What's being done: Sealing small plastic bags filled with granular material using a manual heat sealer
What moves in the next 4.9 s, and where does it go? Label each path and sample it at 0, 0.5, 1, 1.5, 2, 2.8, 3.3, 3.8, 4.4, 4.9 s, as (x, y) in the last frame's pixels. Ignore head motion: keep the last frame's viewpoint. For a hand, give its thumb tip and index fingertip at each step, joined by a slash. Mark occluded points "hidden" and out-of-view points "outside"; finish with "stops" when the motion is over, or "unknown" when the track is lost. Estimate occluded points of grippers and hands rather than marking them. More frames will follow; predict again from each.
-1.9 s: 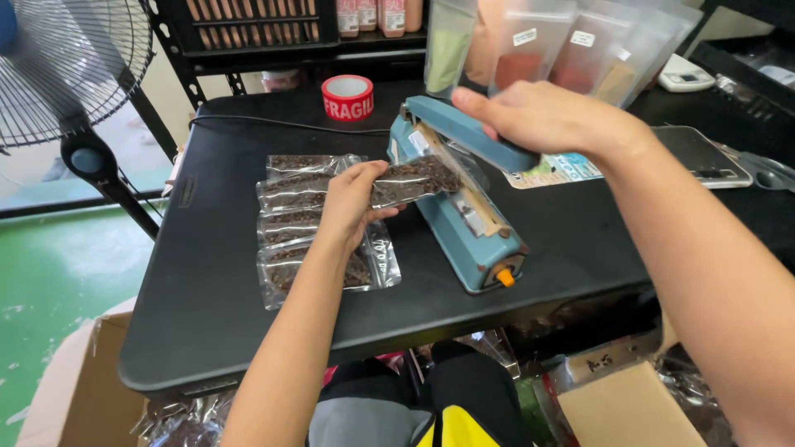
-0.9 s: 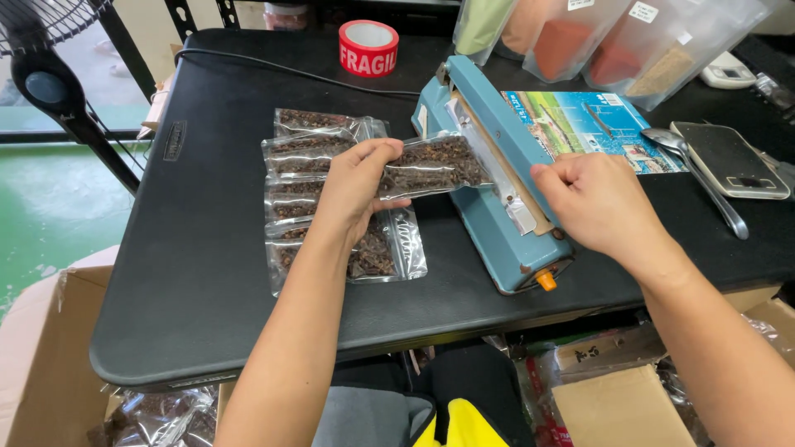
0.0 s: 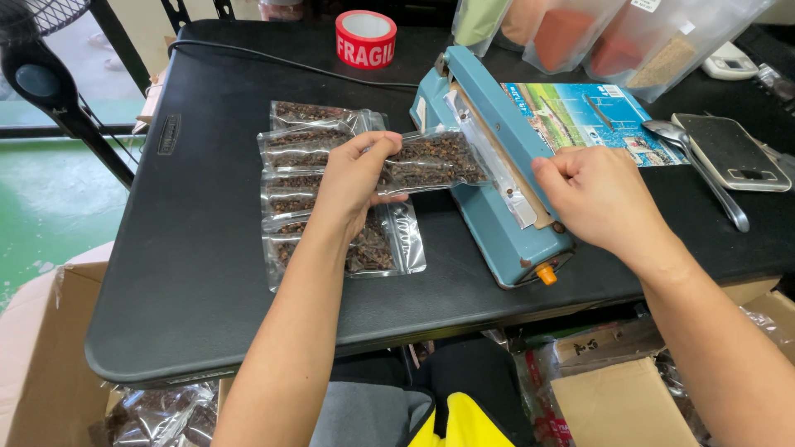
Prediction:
blue heat sealer with hinged lever: (497, 119) (498, 121) (497, 122) (500, 120) (521, 115) (533, 116) (514, 120) (499, 119) stops
clear bag of brown granules: (430, 160) (429, 162) (430, 161) (430, 161) (368, 135) (376, 144) stops
clear bag of brown granules: (354, 246) (354, 246) (354, 246) (354, 246) (354, 246) (430, 177) (435, 162) (432, 172) stops
left hand: (396, 143)/(406, 143) (395, 142)/(407, 142) (395, 142)/(407, 142) (398, 142)/(399, 138) (304, 199)/(238, 201) (379, 159)/(370, 204) (395, 137)/(394, 177) (390, 149)/(389, 192) stops
right hand: (541, 162)/(581, 193) (541, 173)/(562, 212) (543, 176)/(562, 213) (532, 172)/(567, 212) (543, 138)/(603, 163) (536, 119)/(613, 134) (547, 144)/(566, 177) (543, 169)/(571, 204) (544, 170)/(573, 206) (537, 170)/(566, 205)

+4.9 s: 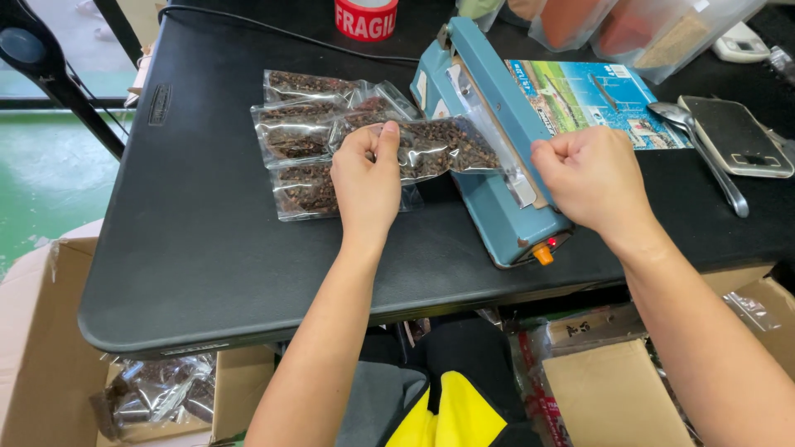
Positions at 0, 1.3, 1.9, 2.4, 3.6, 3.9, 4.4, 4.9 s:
blue heat sealer with hinged lever: (499, 97) (528, 92) (532, 85) (507, 96) (498, 95) (504, 95) (508, 99) (514, 86)
clear bag of brown granules: (432, 148) (373, 94) stops
clear bag of brown granules: (316, 190) (354, 194) (459, 147) (451, 144) (452, 142) (454, 141) (495, 139) (476, 248)
left hand: (387, 122)/(385, 167) (308, 165)/(283, 193) (380, 118)/(365, 149) (381, 122)/(372, 145) (381, 118)/(374, 141) (383, 118)/(376, 141) (382, 121)/(371, 143) (288, 128)/(265, 140)
right hand: (538, 148)/(565, 184) (556, 96)/(612, 129) (564, 88)/(626, 109) (539, 140)/(570, 176) (536, 143)/(561, 179) (545, 136)/(560, 180) (547, 131)/(564, 175) (551, 101)/(559, 139)

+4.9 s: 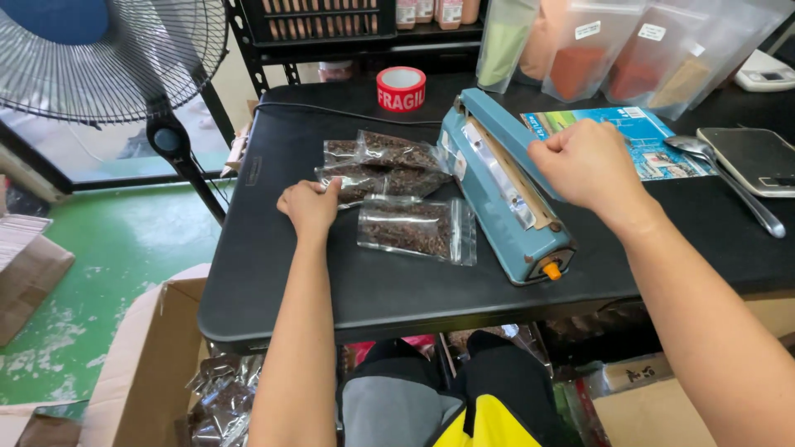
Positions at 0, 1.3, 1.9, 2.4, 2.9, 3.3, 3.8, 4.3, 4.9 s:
clear bag of brown granules: (356, 185) (450, 187) (449, 186) (448, 185) (450, 184) (450, 185) (417, 174) stops
clear bag of brown granules: (342, 151) (342, 151) (342, 151) (342, 151) (342, 151) (342, 151) (362, 155) (310, 122) (468, 187)
left hand: (341, 184)/(324, 194) (411, 183)/(404, 199) (413, 182)/(405, 198) (414, 184)/(407, 199) (413, 188)/(406, 203) (415, 188)/(406, 202) (329, 133)/(325, 150) (277, 135)/(275, 150) (439, 193)/(423, 220)
right hand: (541, 147)/(553, 176) (539, 173)/(560, 205) (543, 174)/(564, 206) (542, 174)/(561, 206) (537, 175)/(559, 212) (539, 175)/(559, 214) (533, 163)/(556, 193) (536, 155)/(555, 186) (545, 133)/(561, 167)

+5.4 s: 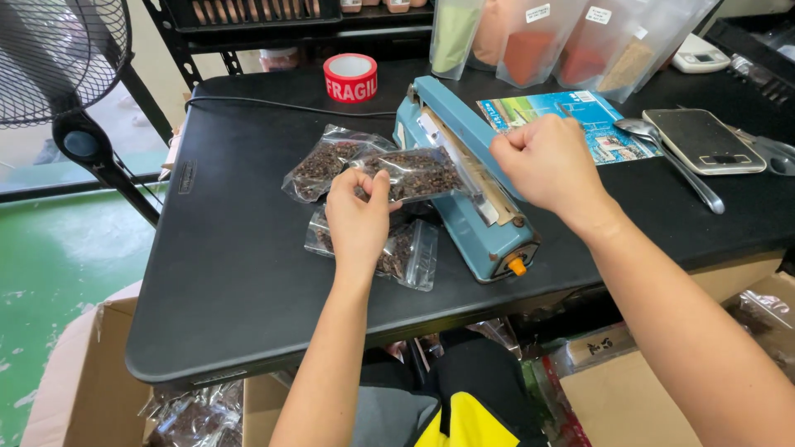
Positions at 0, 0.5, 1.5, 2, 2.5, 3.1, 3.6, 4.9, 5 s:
blue heat sealer with hinged lever: (467, 134) (464, 136) (465, 136) (465, 138) (468, 137) (486, 113) (445, 246) stops
clear bag of brown granules: (416, 174) (413, 176) (413, 175) (415, 175) (419, 177) (360, 193) outside outside outside
left hand: (384, 175)/(377, 200) (378, 178)/(375, 202) (381, 179)/(377, 202) (381, 180)/(375, 204) (382, 181)/(375, 207) (313, 209)/(302, 191) outside outside outside
right hand: (503, 141)/(518, 174) (500, 163)/(521, 196) (499, 165)/(525, 198) (496, 170)/(524, 204) (501, 167)/(524, 207) (497, 98)/(512, 107) outside/(123, 425) outside outside

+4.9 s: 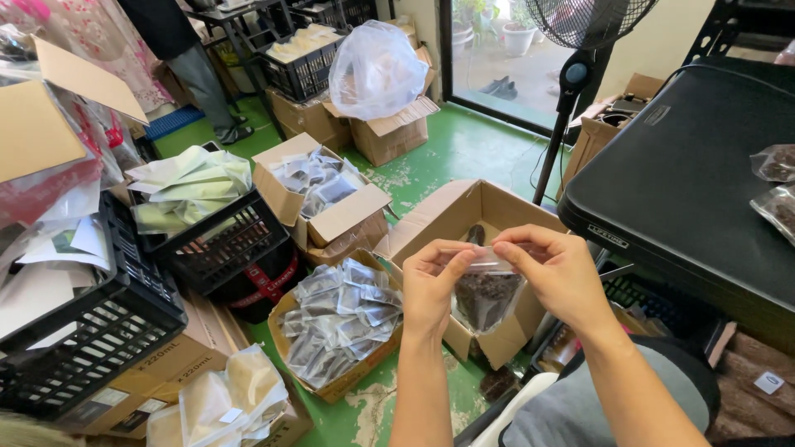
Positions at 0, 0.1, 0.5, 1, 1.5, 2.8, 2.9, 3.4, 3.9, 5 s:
clear bag of brown granules: (486, 289) (488, 289) (495, 292) (493, 290) (500, 291) (492, 313) (493, 315) (493, 320) (521, 306) (534, 319)
left hand: (478, 249)/(475, 242) (471, 243)/(473, 242) (494, 266)/(482, 238) (502, 264)/(493, 248) (498, 261)/(496, 255) (508, 265)/(514, 264) (504, 260)/(508, 259) (506, 258)/(509, 255) (505, 255)/(518, 253) (537, 276)/(538, 271)
right hand: (497, 245)/(493, 240) (501, 243)/(496, 239) (507, 245)/(502, 238) (504, 262)/(508, 230) (513, 260)/(513, 238) (515, 271)/(511, 266) (513, 270)/(512, 266) (512, 270)/(513, 265) (536, 264)/(531, 262) (544, 284)/(540, 275)

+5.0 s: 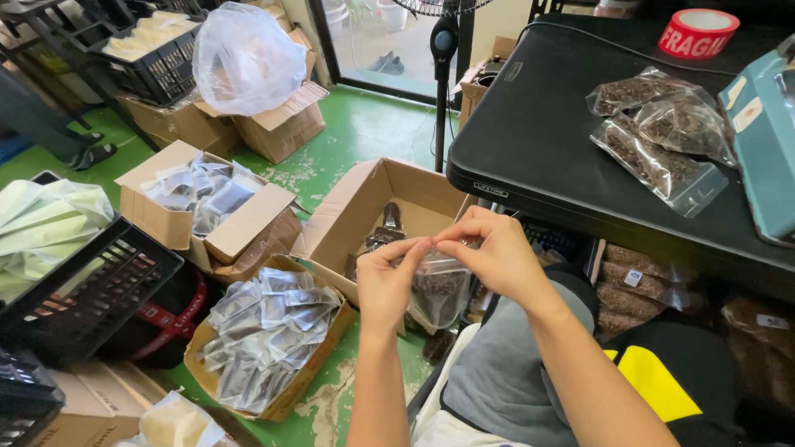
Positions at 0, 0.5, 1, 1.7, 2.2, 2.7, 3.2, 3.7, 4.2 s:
clear bag of brown granules: (440, 284) (433, 303) (436, 302) (433, 289) (435, 279) (446, 282) (454, 293) (447, 295) (448, 309)
left hand: (435, 243)/(434, 238) (425, 238)/(427, 234) (430, 240)/(430, 236) (413, 236)/(417, 233) (419, 237)/(421, 233) (444, 249)/(444, 241) (446, 250)/(448, 247) stops
right hand: (442, 249)/(436, 241) (434, 244)/(436, 234) (454, 243)/(451, 241) (466, 228)/(444, 226) (459, 236)/(442, 226) (455, 246)/(447, 241) (449, 243)/(450, 248) (453, 234)/(441, 239) (443, 243)/(450, 250)

